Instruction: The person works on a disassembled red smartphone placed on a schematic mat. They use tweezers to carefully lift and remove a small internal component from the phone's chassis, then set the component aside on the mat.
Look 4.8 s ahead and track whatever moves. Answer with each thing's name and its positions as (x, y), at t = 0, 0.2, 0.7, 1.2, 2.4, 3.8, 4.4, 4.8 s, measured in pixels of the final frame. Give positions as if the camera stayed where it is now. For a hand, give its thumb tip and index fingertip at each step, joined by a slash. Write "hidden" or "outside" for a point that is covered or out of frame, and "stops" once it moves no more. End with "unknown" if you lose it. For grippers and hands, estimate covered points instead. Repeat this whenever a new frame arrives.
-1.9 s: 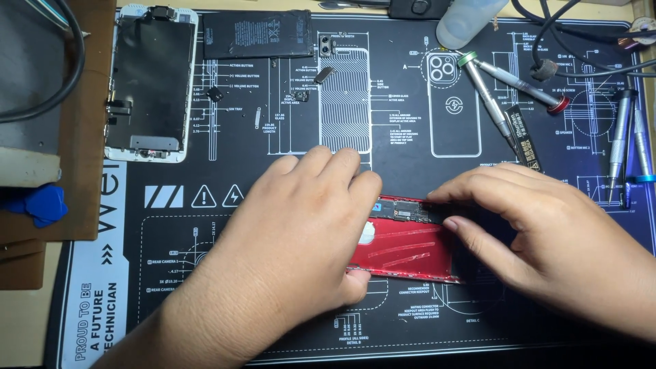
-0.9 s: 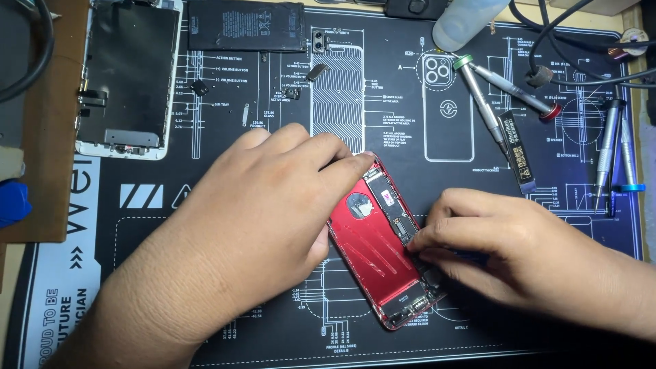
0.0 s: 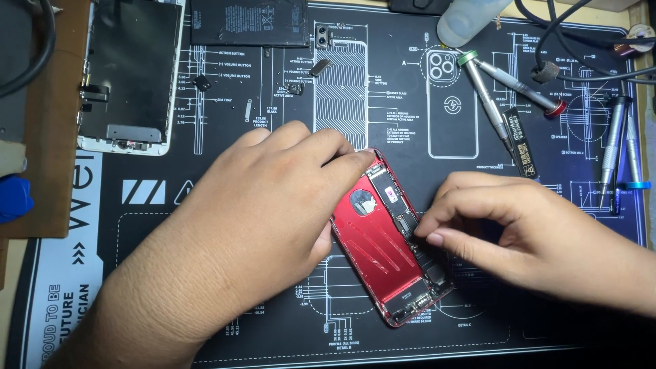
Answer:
left hand: (329, 216)/(370, 155) (330, 215)/(370, 152) (321, 218)/(368, 157) (323, 224)/(366, 160) (319, 229)/(363, 161) (320, 226)/(353, 174) (320, 224)/(349, 178) (317, 214)/(349, 175)
right hand: (432, 239)/(422, 244) (434, 246)/(419, 250) (440, 253)/(410, 241) (433, 260)/(415, 240) (431, 240)/(434, 241) (425, 247)/(409, 241) (420, 245)/(408, 244) (440, 259)/(423, 247)

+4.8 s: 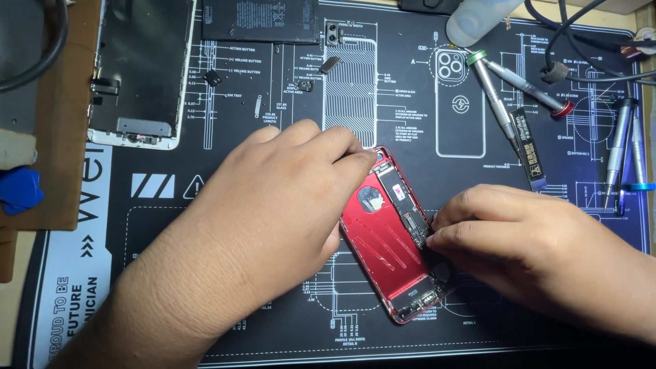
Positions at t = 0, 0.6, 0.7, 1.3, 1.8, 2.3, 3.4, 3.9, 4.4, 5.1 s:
red smartphone chassis: (387, 234) (384, 234) (384, 234) (386, 251) (397, 247) (393, 241) (382, 247) (375, 256) stops
flat metal pry tool with black label: (528, 148) (528, 148) (528, 148) (528, 148) (528, 148) (529, 143) (497, 266) (407, 247) (400, 243) (400, 242)
left hand: (326, 210)/(359, 172) (328, 222)/(357, 173) (330, 227)/(358, 172) (359, 287)/(377, 186) (359, 291)/(372, 214) (361, 286)/(355, 209) (381, 207)/(364, 202) (346, 221)/(341, 218) (340, 238)/(342, 218) (347, 228)/(341, 219)
right hand: (448, 256)/(431, 244) (452, 253)/(418, 241) (443, 252)/(425, 243) (399, 363)/(438, 233) (457, 291)/(464, 201) (531, 172)/(575, 159) (529, 272)/(461, 243) (439, 275)/(420, 260) (438, 271)/(414, 253) (443, 271)/(415, 251)

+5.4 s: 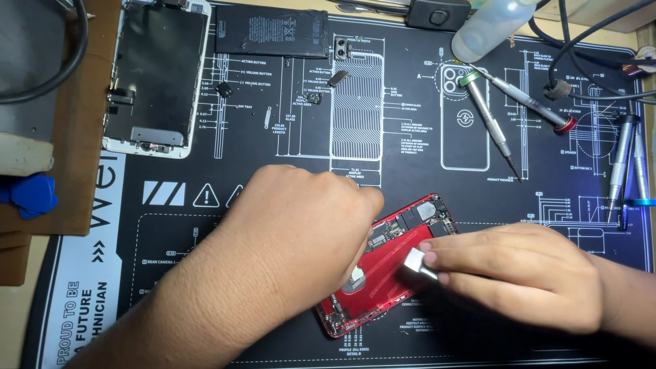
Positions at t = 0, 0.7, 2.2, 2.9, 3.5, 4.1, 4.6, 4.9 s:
red smartphone chassis: (379, 266) (402, 271) (401, 274) (402, 275) (395, 266) (383, 268) stops
flat metal pry tool with black label: (423, 266) (510, 257) (462, 251) (477, 247) (562, 190) (459, 216) (431, 226) (428, 230)
left hand: (349, 246)/(346, 230) (371, 311)/(371, 245) (368, 311)/(371, 240) (365, 308)/(373, 247) (382, 302)/(367, 227) (349, 216)/(351, 221) (337, 215)/(348, 216) (336, 217)/(348, 217)
right hand: (467, 289)/(431, 259) (450, 230)/(436, 225) (434, 242)/(413, 246) (441, 247)/(423, 240) (536, 202)/(491, 162) (423, 225)/(427, 213) (406, 241)/(410, 226) (404, 243)/(406, 229)

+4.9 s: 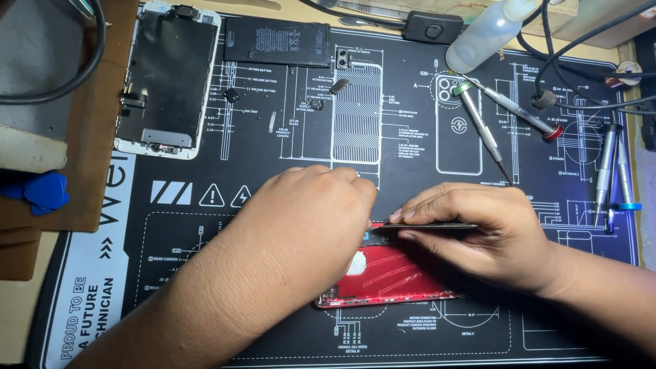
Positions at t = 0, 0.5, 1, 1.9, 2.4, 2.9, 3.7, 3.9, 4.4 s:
red smartphone chassis: (381, 266) (381, 266) (380, 266) (385, 266) (381, 266) (388, 266) (409, 277) (403, 272) (405, 265)
flat metal pry tool with black label: (426, 227) (397, 237) (420, 227) (419, 212) (426, 222) (448, 190) (464, 185) stops
left hand: (338, 216)/(350, 217) (335, 215)/(347, 221) (342, 216)/(352, 220) (339, 221)/(352, 220) (344, 222)/(353, 222) (364, 309)/(358, 227) (393, 262)/(374, 247) (384, 251)/(365, 236) (383, 246)/(369, 227)
right hand: (404, 239)/(406, 226) (416, 250)/(404, 238) (402, 237)/(403, 227) (402, 227)/(399, 218) (409, 232)/(403, 219) (440, 192)/(438, 188) (508, 151)/(498, 159) (573, 132)/(570, 133) (645, 197)/(641, 191)

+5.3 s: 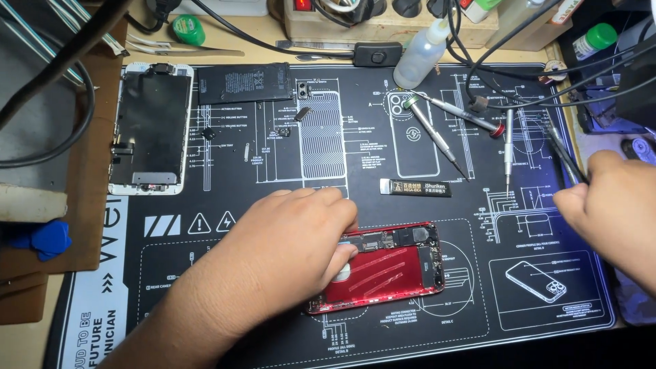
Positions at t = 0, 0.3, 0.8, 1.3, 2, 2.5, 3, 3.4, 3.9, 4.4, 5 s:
black tweezers: (569, 159) (510, 220) (446, 152) (407, 173) (412, 165) (412, 174) (436, 194) (446, 214) (443, 222) (440, 226) (438, 231)
left hand: (352, 251)/(339, 234) (356, 249)/(344, 234) (352, 249)/(343, 235) (353, 249)/(342, 236) (353, 215)/(338, 213) (352, 214)/(341, 208) (352, 238)/(349, 222) (354, 259)/(345, 234) (353, 261)/(341, 235) stops
right hand: (581, 187)/(606, 190) (556, 250)/(547, 238) (459, 111)/(458, 117) (401, 185)/(395, 170) (395, 196)/(378, 161) (393, 199)/(396, 178) (405, 216)/(408, 198) (399, 233)/(401, 216) (393, 240)/(396, 221) (390, 244)/(394, 225) (388, 248)/(391, 229)

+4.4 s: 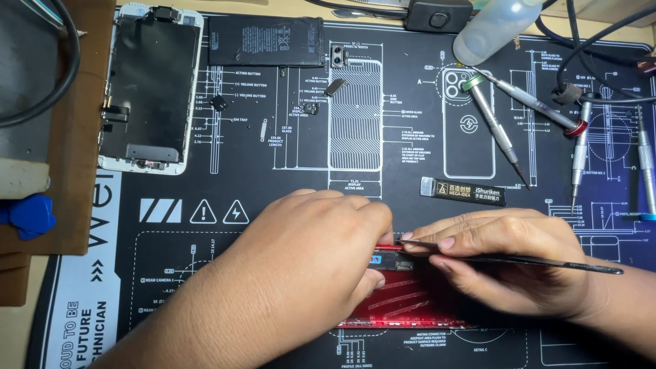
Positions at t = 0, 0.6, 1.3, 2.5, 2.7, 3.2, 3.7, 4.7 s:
black tweezers: (509, 258) (506, 266) (511, 272) (477, 210) (496, 245) (505, 275) (510, 270) (502, 256)
right hand: (434, 268)/(445, 249) (431, 272)/(442, 254) (439, 272)/(443, 260) (430, 247)/(428, 225) (432, 265)/(438, 241) (429, 280)/(438, 262) (440, 275)/(442, 260) (427, 267)/(436, 249)

